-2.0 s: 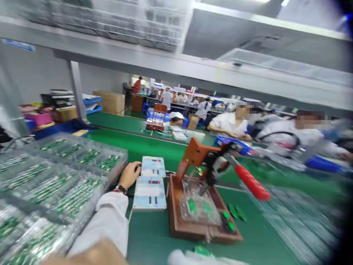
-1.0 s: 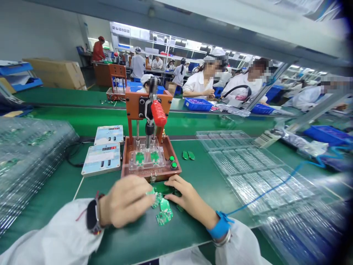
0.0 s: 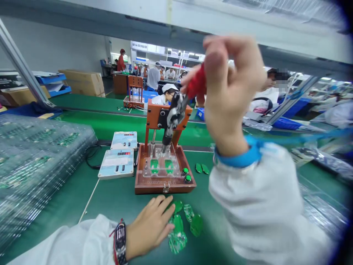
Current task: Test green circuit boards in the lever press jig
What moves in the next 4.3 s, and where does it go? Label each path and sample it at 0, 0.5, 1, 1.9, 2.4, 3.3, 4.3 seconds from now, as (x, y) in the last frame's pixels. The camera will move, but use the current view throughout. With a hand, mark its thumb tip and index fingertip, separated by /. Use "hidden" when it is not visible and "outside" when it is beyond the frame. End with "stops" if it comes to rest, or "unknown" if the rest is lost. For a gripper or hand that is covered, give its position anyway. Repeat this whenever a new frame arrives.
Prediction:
red-handled press lever: (197, 82) (174, 77) stops
green circuit board: (154, 166) (154, 166) (154, 166) (154, 167) (205, 167) stops
green circuit board: (169, 166) (169, 166) (169, 167) (193, 167) (204, 167) (200, 167) (200, 167)
green circuit board: hidden hidden hidden (163, 213) (163, 213) (151, 222) (142, 221)
green circuit board: hidden hidden hidden hidden hidden (162, 209) (169, 167)
left hand: (173, 226)/(177, 208) (168, 219)/(174, 207) (167, 214)/(173, 209) (159, 218)/(169, 207) (157, 218)/(166, 208) (150, 226)/(156, 212) (138, 232)/(157, 224)
right hand: (202, 49)/(195, 54) (176, 156)/(175, 154) (167, 173)/(163, 165) (152, 175)/(146, 168) (206, 168)/(202, 163) (168, 229)/(162, 214) (167, 173)/(163, 165)

